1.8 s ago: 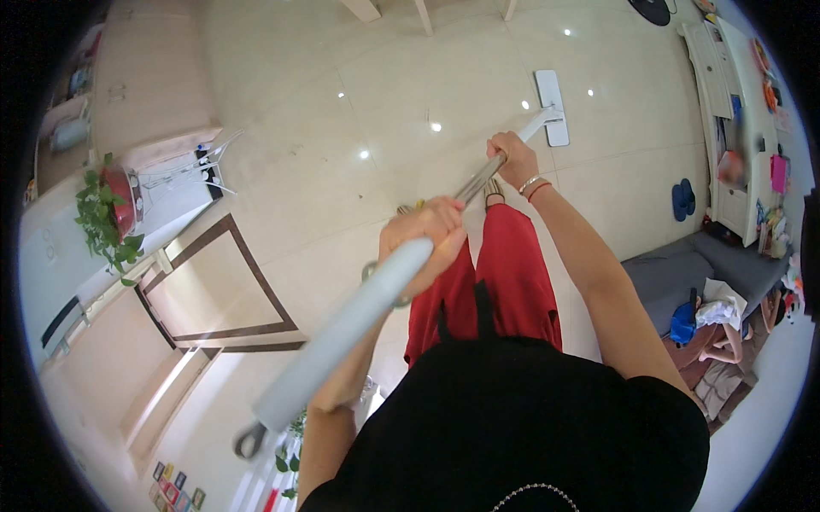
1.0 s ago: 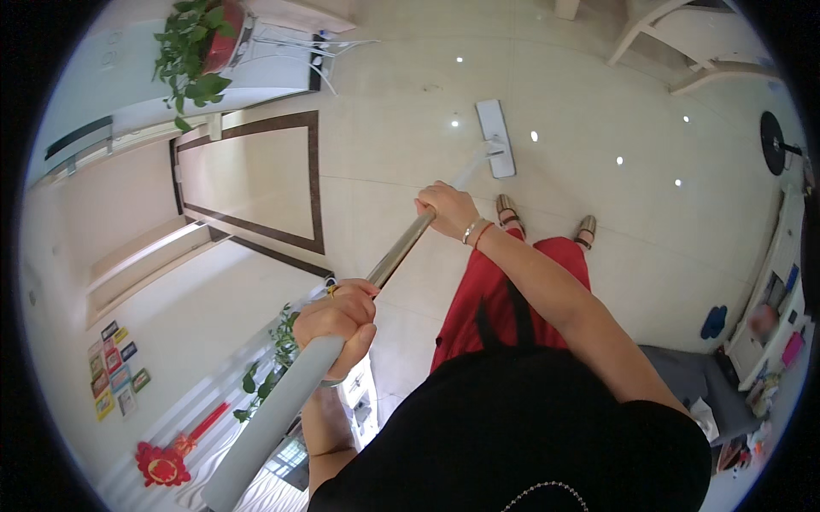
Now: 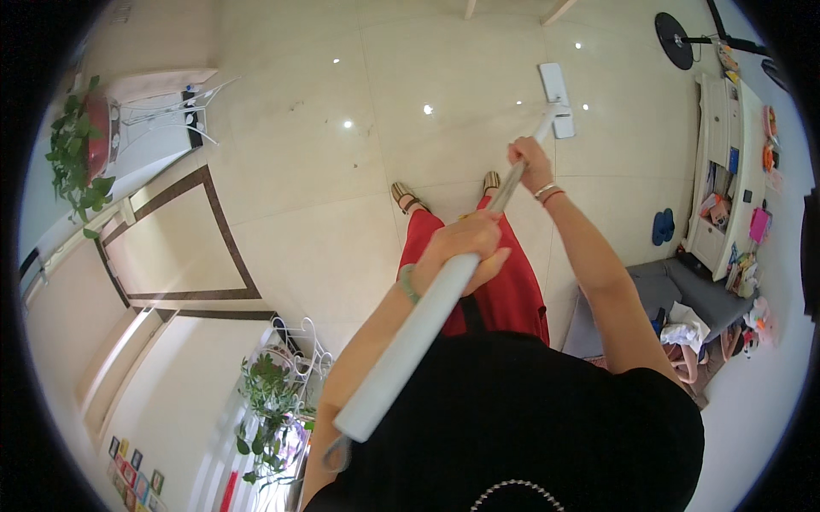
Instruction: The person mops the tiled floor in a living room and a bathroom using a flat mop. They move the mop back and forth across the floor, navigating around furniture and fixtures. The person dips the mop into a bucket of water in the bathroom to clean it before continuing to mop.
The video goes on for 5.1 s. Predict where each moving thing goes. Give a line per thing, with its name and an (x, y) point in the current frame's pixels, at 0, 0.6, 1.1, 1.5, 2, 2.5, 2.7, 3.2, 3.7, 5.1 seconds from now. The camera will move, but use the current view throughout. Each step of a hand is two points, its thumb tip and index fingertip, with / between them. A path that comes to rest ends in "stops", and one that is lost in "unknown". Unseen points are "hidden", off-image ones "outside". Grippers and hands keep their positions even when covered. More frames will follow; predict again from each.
white flat mop with long handle: (505, 191) (268, 270) (398, 270) (533, 236) (393, 258) (255, 290) (271, 290) (279, 219) (191, 187) (313, 329)
left hand: (499, 254)/(484, 257) (241, 380)/(230, 391) (393, 400)/(360, 395) (534, 305)/(516, 309) (358, 343)/(342, 351) (249, 383)/(228, 392) (269, 389)/(245, 397) (244, 296)/(230, 313) (147, 243)/(142, 262) (300, 401)/(303, 411)
right hand: (512, 157)/(514, 157) (286, 237)/(291, 239) (403, 224)/(409, 228) (531, 199)/(536, 203) (414, 216)/(417, 216) (269, 230)/(281, 235) (283, 238)/(293, 240) (308, 168)/(316, 170) (226, 146)/(235, 145) (335, 287)/(333, 288)

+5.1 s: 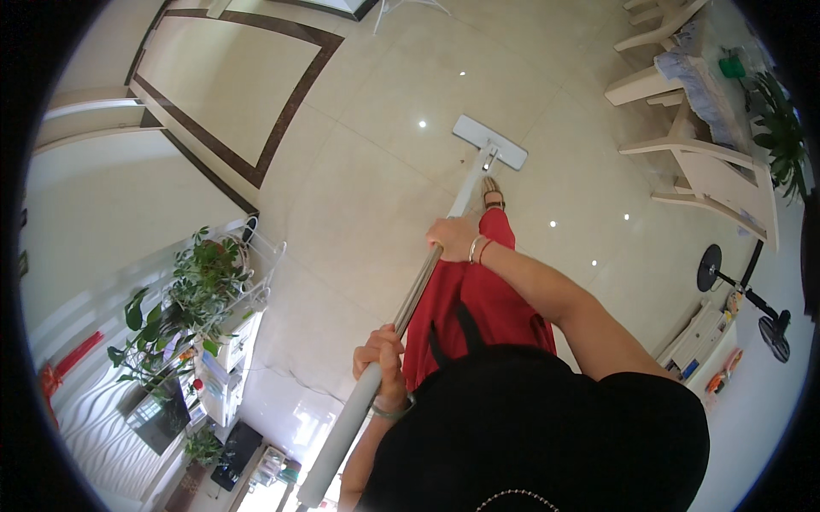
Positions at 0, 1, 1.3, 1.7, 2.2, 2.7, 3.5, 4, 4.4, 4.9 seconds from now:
white flat mop with long handle: (427, 270) (462, 225) (389, 194) (286, 161) (307, 179) (417, 211) (247, 169) (260, 170) (312, 175) (314, 115)
left hand: (390, 342)/(387, 356) (454, 278)/(428, 279) (350, 250)/(316, 248) (246, 220)/(220, 218) (286, 249)/(258, 245) (375, 260)/(342, 253) (195, 220)/(175, 218) (224, 227)/(203, 226) (251, 233)/(230, 225) (245, 117)/(229, 118)
right hand: (440, 248)/(437, 248) (472, 204)/(477, 209) (408, 181)/(413, 186) (310, 140)/(316, 150) (319, 162)/(329, 163) (438, 194)/(443, 198) (282, 152)/(288, 158) (285, 150)/(291, 155) (352, 154)/(357, 161) (361, 116)/(366, 121)

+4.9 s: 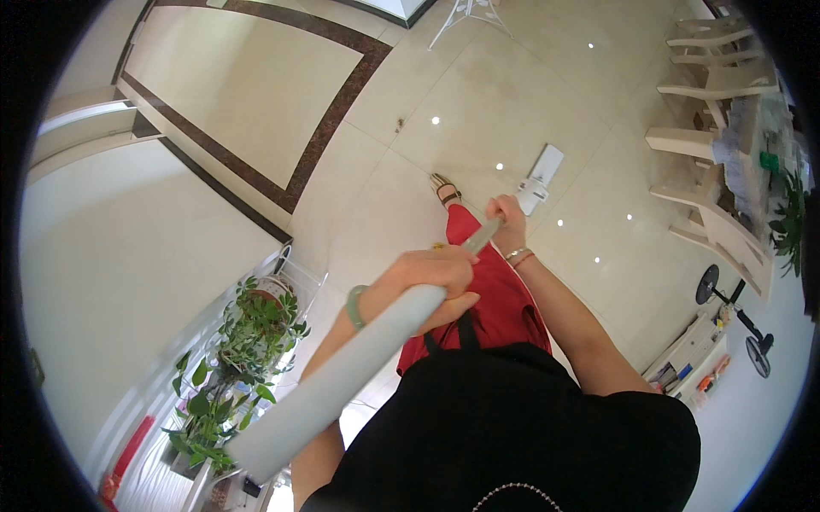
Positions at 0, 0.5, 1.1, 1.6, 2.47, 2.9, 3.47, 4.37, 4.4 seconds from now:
white flat mop with long handle: (480, 238) (303, 168) (350, 266) (319, 308) (336, 318) (308, 279) (295, 255) (293, 286) (290, 281)
left hand: (470, 300)/(445, 298) (239, 216)/(231, 243) (325, 341)/(320, 359) (325, 398)/(308, 407) (327, 399)/(323, 413) (298, 354)/(290, 370) (287, 321)/(277, 339) (268, 356)/(272, 367) (263, 349)/(267, 361)
right hand: (487, 205)/(493, 213) (342, 147)/(341, 149) (373, 219)/(374, 221) (321, 249)/(331, 252) (341, 249)/(345, 254) (316, 222)/(320, 222) (302, 193)/(306, 200) (302, 221)/(307, 230) (301, 217)/(305, 225)

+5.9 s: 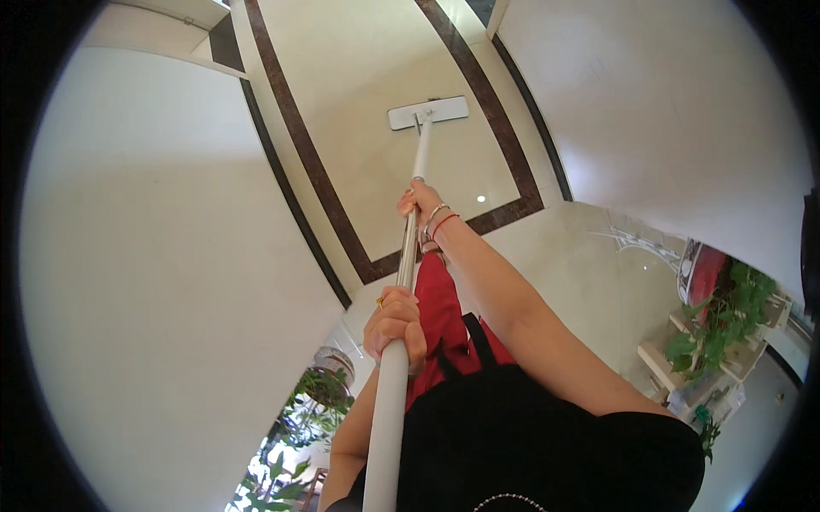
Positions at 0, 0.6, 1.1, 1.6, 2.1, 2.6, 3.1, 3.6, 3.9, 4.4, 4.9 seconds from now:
white flat mop with long handle: (410, 239) (371, 102) (363, 11) outside outside outside outside outside outside outside outside
left hand: (416, 318)/(410, 334) (350, 107)/(339, 122) outside outside outside outside outside outside outside outside unknown
right hand: (407, 183)/(413, 191) (387, 86)/(388, 92) (383, 22)/(382, 25) outside outside outside outside outside outside outside outside

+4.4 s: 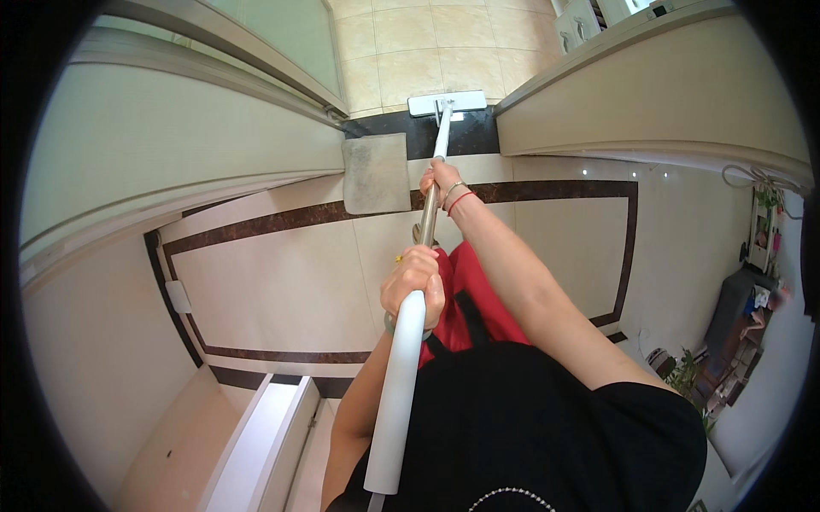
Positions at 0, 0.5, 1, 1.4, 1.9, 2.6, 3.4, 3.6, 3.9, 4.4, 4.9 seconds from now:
white flat mop with long handle: (429, 214) (423, 181) (456, 62) (421, 96) (422, 120) (394, 109) (414, 114) (416, 94) (406, 64) (456, 29) (461, 52)
left hand: (435, 272)/(431, 286) (427, 214)/(420, 232) (469, 61)/(469, 64) (411, 79)/(413, 89) (420, 99)/(415, 115) (360, 91)/(358, 110) (400, 104)/(396, 114) (413, 61)/(402, 73) (392, 12)/(384, 24) outside (488, 18)/(484, 21)
right hand: (432, 161)/(430, 169) (428, 140)/(427, 147) (453, 52)/(453, 56) (428, 85)/(426, 91) (426, 109)/(425, 113) (409, 106)/(407, 112) (418, 105)/(420, 111) (421, 96)/(422, 100) (416, 78)/(417, 81) (451, 39)/(452, 42) (450, 58)/(450, 60)

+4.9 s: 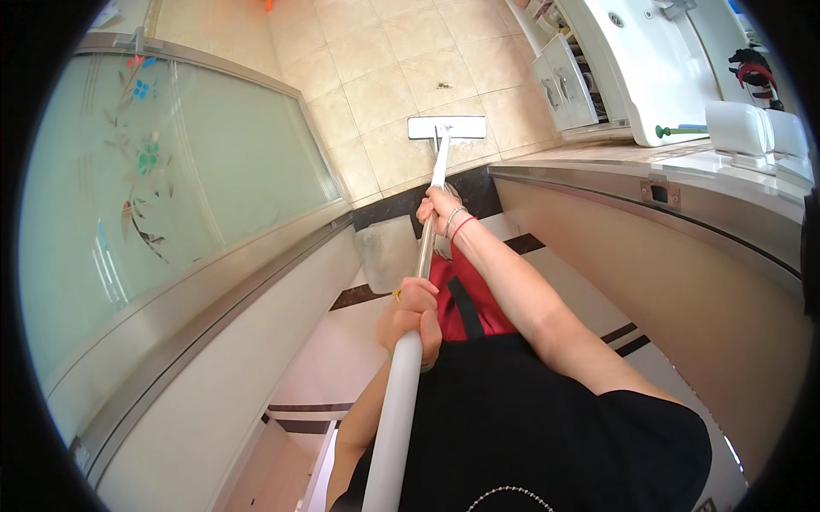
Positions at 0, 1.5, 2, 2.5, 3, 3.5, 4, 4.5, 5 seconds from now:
white flat mop with long handle: (427, 243) (387, 46) outside (343, 4) outside outside outside outside (309, 4)
left hand: (431, 306)/(426, 323) (363, 17)/(360, 19) outside outside outside outside outside outside outside
right hand: (424, 191)/(425, 197) (398, 50)/(399, 52) (391, 5)/(393, 6) (371, 18)/(371, 20) outside (373, 12)/(371, 13) (374, 5)/(373, 6) (378, 0)/(378, 1) (341, 25)/(343, 27)

